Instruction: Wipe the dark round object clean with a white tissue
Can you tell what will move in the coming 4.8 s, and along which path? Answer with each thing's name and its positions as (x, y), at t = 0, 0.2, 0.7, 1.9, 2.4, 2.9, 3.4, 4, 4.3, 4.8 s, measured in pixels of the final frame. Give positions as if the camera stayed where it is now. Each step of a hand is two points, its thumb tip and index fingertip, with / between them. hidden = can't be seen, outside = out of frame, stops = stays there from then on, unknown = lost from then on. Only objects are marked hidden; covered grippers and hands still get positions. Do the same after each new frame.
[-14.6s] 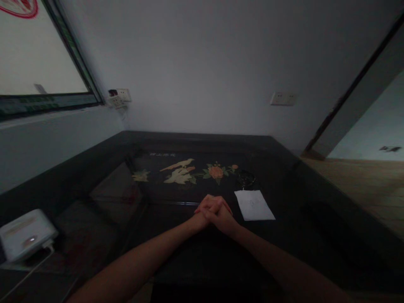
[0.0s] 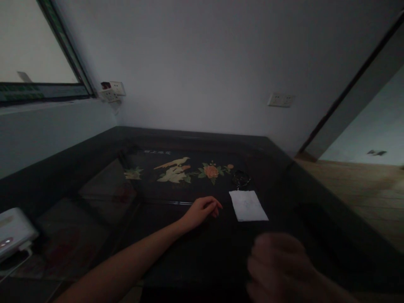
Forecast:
dark round glass ashtray: (241, 178) (241, 178) (241, 178) (242, 179) (207, 172) (177, 169) (174, 170) stops
white tissue: (248, 205) (248, 205) (248, 205) (181, 191) (164, 195) (167, 194) (168, 195) (166, 196) (165, 196) (163, 196)
left hand: (219, 202)/(221, 208) (219, 202)/(222, 208) (229, 235)/(240, 219) (188, 199)/(189, 187) (182, 195)/(182, 183) (164, 182)/(166, 177) (172, 187)/(171, 180) (168, 188)/(165, 182) (170, 181)/(168, 178) (211, 210)/(212, 214)

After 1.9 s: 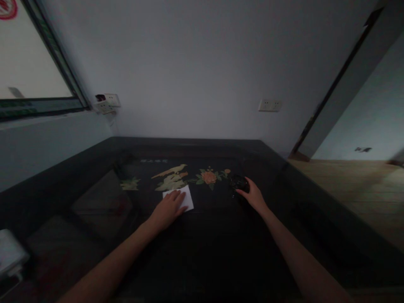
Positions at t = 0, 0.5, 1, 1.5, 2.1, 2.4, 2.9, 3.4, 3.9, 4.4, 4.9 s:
dark round glass ashtray: (239, 183) (204, 178) (174, 177) stops
white tissue: (180, 199) (162, 204) (165, 203) (167, 205) (165, 205) (164, 205) stops
left hand: (187, 206)/(187, 194) (181, 203)/(180, 191) (162, 191)/(164, 186) (170, 195)/(169, 188) (167, 197)/(163, 191) (169, 190)/(166, 187) (210, 216)/(211, 221) (209, 222)/(213, 225) stops
right hand: (237, 189)/(244, 177) (203, 187)/(207, 173) (174, 185)/(179, 171) (170, 185)/(177, 171) (169, 187)/(176, 171) (180, 190)/(183, 175) (217, 220)/(220, 222) stops

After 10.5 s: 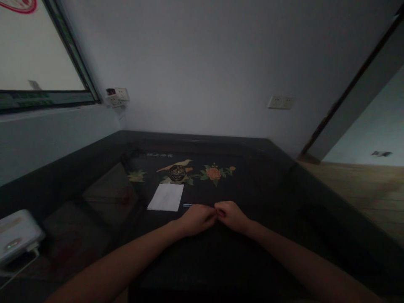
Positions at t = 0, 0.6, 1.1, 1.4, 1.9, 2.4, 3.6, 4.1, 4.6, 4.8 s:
dark round glass ashtray: (178, 173) (178, 173) (178, 173) (178, 173) (179, 173) (183, 174) (224, 184) (222, 186) (219, 182) (218, 185)
white tissue: (167, 197) (167, 197) (167, 197) (167, 197) (167, 197) (168, 199) (195, 194) (204, 207) (196, 172) (208, 178)
left hand: (214, 219)/(216, 221) (214, 219)/(217, 222) (181, 168)/(182, 170) (166, 169)/(164, 164) (173, 175)/(172, 167) (178, 182)/(178, 169) (194, 178)/(191, 178) (199, 201)/(197, 191) (191, 172)/(191, 171) (202, 182)/(208, 179)
right hand: (220, 216)/(223, 216) (220, 216)/(224, 217) (217, 214)/(223, 217) (216, 213)/(222, 216) (195, 189)/(192, 180) (178, 184)/(184, 163) (218, 194)/(226, 178) (214, 196)/(223, 178) (211, 193)/(220, 173) (210, 194)/(218, 173)

